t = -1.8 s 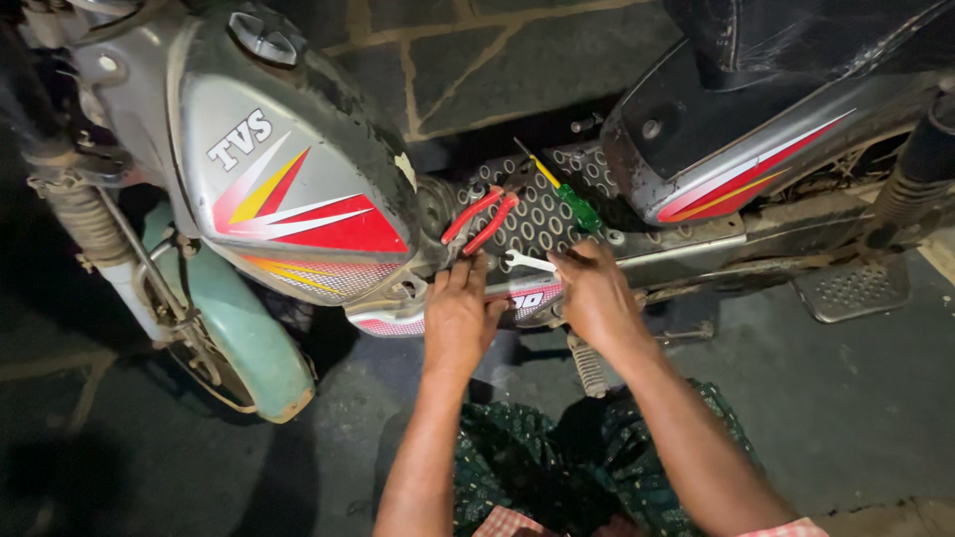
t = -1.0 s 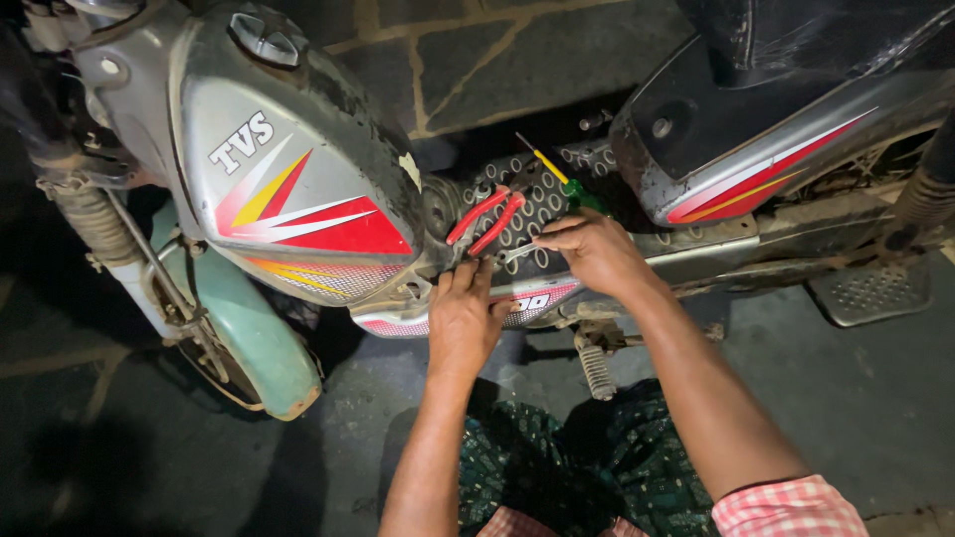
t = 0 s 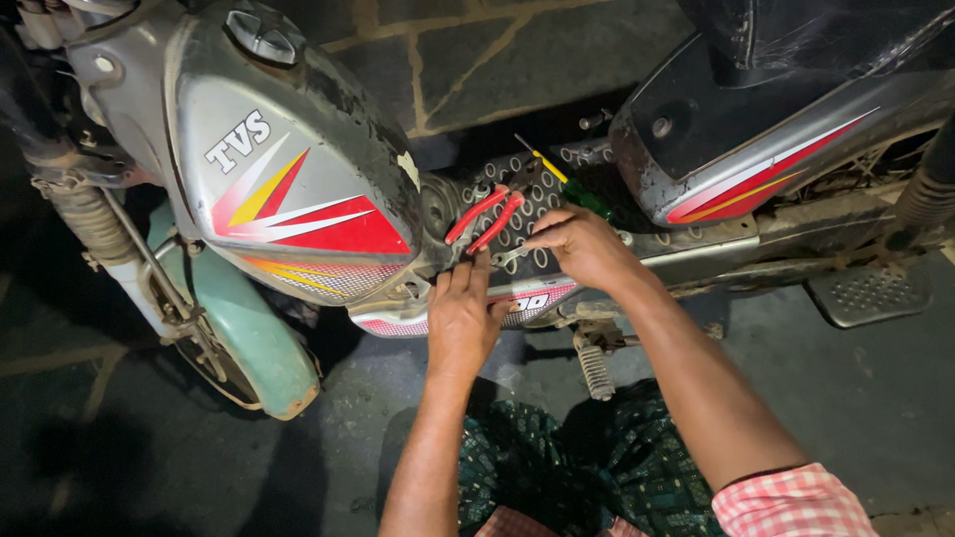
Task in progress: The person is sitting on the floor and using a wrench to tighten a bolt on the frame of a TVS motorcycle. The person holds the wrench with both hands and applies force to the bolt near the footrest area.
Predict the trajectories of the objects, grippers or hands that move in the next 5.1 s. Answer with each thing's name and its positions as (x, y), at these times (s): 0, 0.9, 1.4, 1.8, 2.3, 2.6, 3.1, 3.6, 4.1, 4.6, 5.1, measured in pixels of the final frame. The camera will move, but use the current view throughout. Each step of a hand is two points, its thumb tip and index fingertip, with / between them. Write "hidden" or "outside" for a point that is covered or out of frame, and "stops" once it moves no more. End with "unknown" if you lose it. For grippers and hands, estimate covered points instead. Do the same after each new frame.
right hand: (552, 246)/(525, 246) (531, 230)/(515, 227) (524, 256)/(520, 235) (530, 276)/(532, 249) (569, 289)/(538, 263) (579, 256)/(557, 237) (546, 241)/(531, 230) (530, 244)/(510, 230) (538, 233)/(527, 220) (545, 227)/(528, 211) (530, 239)/(531, 224)

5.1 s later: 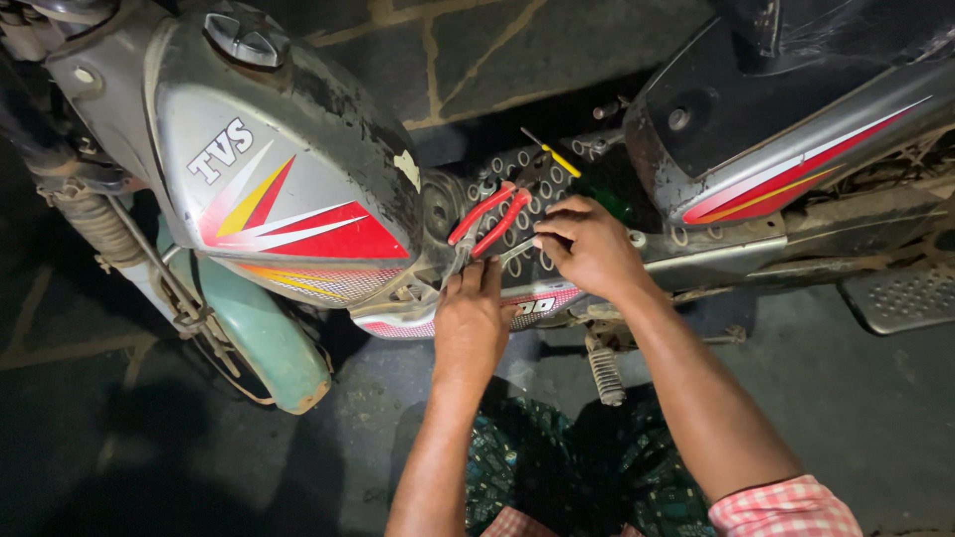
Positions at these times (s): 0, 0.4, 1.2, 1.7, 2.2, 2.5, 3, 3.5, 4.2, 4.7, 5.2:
silver open-end wrench: (521, 248) (519, 250) (525, 258) (529, 269) (537, 270) (566, 256) (679, 248) (679, 238) (671, 249) (659, 260) (678, 266)
left hand: (517, 311)/(493, 257) (519, 312)/(493, 257) (514, 311)/(493, 260) (516, 315)/(495, 264) (520, 323)/(496, 262) (552, 313)/(527, 260) (646, 285)/(629, 229) (646, 279)/(639, 227) (648, 287)/(644, 228) (644, 292)/(646, 227) (644, 290)/(638, 226)
right hand: (538, 242)/(540, 226) (537, 246)/(537, 232) (543, 258)/(543, 246) (547, 284)/(551, 265) (583, 287)/(555, 266) (613, 267)/(586, 244) (740, 275)/(724, 244) (729, 251)/(717, 232) (703, 272)/(703, 257) (667, 287)/(669, 276) (706, 294)/(701, 280)

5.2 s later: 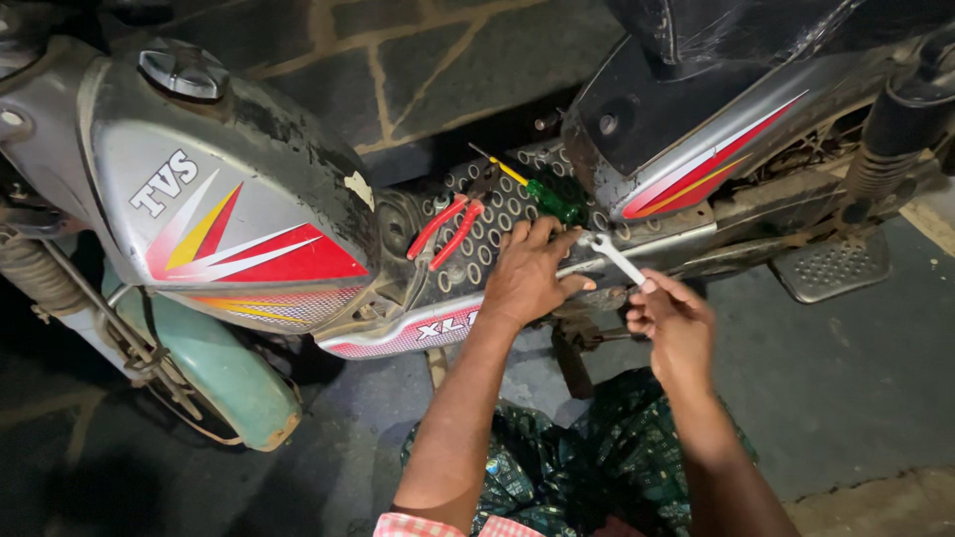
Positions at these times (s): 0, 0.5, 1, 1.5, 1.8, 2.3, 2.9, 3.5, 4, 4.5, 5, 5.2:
silver open-end wrench: (621, 263) (626, 240) (616, 239) (615, 237) (615, 240) (610, 254) (602, 257) (579, 270) (621, 247) stops
left hand: (589, 288)/(577, 229) (594, 290)/(576, 232) (592, 287)/(576, 225) (596, 279)/(585, 233) (591, 274)/(580, 232) (591, 273)/(576, 234) (589, 276)/(582, 234) (570, 290)/(578, 231) (584, 295)/(579, 234) stops
right hand: (648, 286)/(643, 273) (664, 253)/(651, 238) (658, 247)/(644, 230) (658, 247)/(636, 230) (657, 251)/(641, 234) (644, 276)/(633, 261) (624, 276)/(618, 258) (573, 303)/(582, 286) (651, 264)/(643, 246) (658, 252)/(646, 238) (656, 250)/(637, 232) (661, 252)/(640, 233)

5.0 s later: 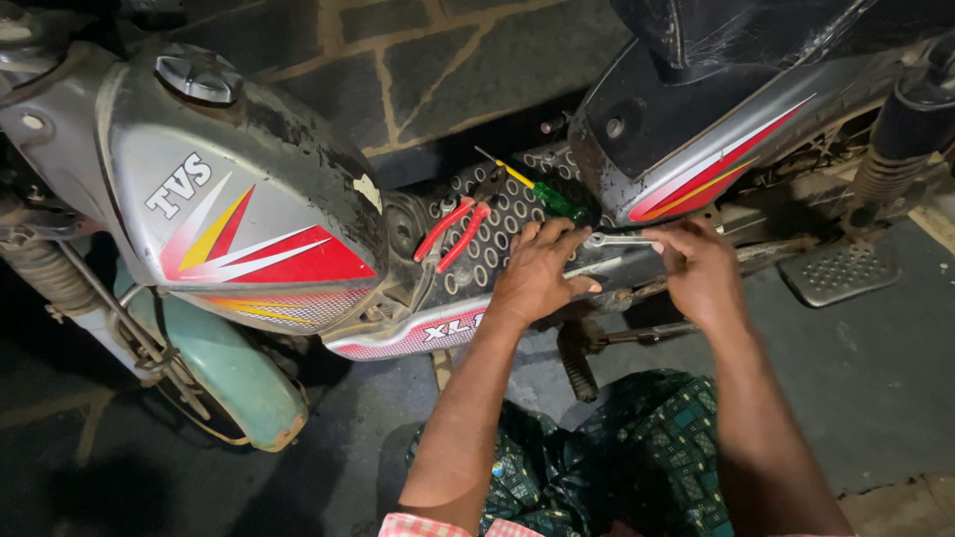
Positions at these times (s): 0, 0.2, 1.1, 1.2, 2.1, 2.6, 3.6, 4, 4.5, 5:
silver open-end wrench: (625, 240) (625, 240) (611, 256) (603, 264) (626, 255) (625, 246) (620, 249) (612, 257) (606, 261) (589, 266)
left hand: (595, 291)/(590, 230) (593, 289)/(597, 229) (598, 289)/(591, 231) (587, 286)/(589, 232) (593, 300)/(590, 232) (592, 299)/(588, 230) (598, 294)/(594, 234) (596, 295)/(591, 231) (586, 288)/(593, 232) (572, 286)/(584, 230)
right hand: (663, 249)/(645, 231) (669, 251)/(648, 232) (629, 280)/(628, 258) (608, 295)/(614, 268) (658, 290)/(648, 264) (661, 258)/(649, 242) (653, 272)/(635, 246) (632, 280)/(623, 261) (616, 292)/(610, 265) (576, 314)/(582, 284)

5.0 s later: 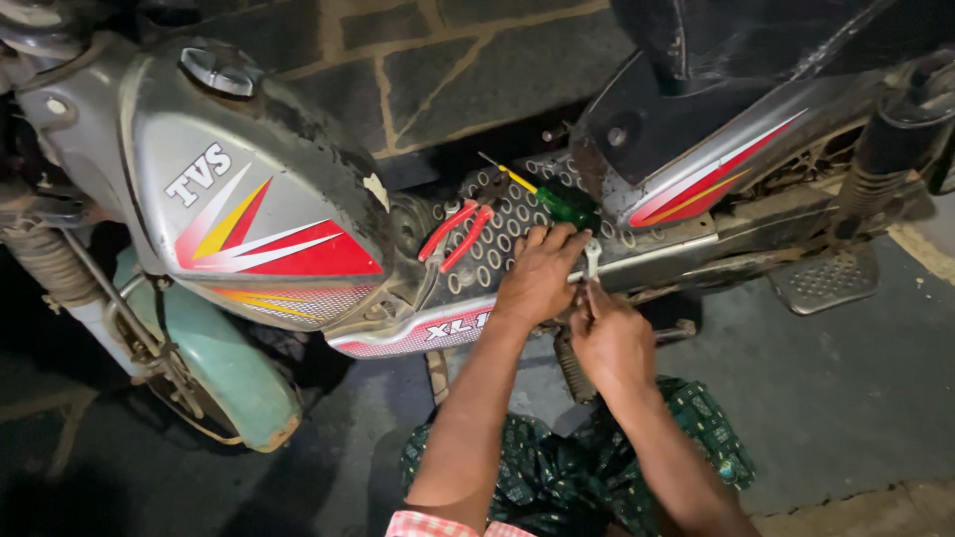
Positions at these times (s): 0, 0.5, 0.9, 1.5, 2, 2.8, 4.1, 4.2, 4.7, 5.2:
silver open-end wrench: (594, 265) (631, 255) (628, 246) (626, 241) (620, 252) (613, 262) (627, 252) (626, 252) (622, 257) (603, 268)
left hand: (576, 285)/(589, 231) (594, 299)/(590, 239) stops
right hand: (581, 312)/(587, 283) (669, 286)/(644, 255) (671, 263)/(646, 244) (675, 261)/(642, 241) (659, 291)/(631, 261) (630, 293)/(629, 265) (668, 273)/(649, 250) (662, 266)/(644, 250) (654, 281)/(638, 257) (601, 303)/(610, 288)

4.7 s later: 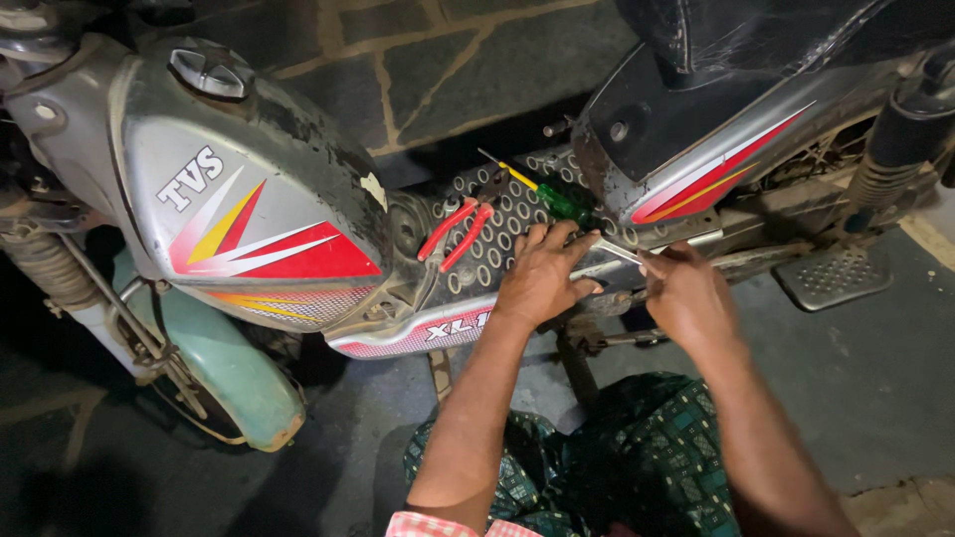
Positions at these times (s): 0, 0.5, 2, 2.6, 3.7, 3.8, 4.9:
silver open-end wrench: (622, 254) (603, 265) (498, 274) (490, 266) (489, 282) (489, 285) (474, 307)
left hand: (596, 293)/(597, 234) (590, 291)/(599, 237) (475, 305)/(457, 288) (467, 303)/(457, 286) (492, 307)/(460, 275) (487, 303)/(458, 276) (455, 311)/(445, 273)
right hand: (654, 278)/(638, 254) (601, 301)/(610, 286) (536, 276)/(518, 265) (528, 255)/(501, 252) (524, 304)/(508, 276) (522, 308)/(510, 280) (482, 351)/(483, 321)

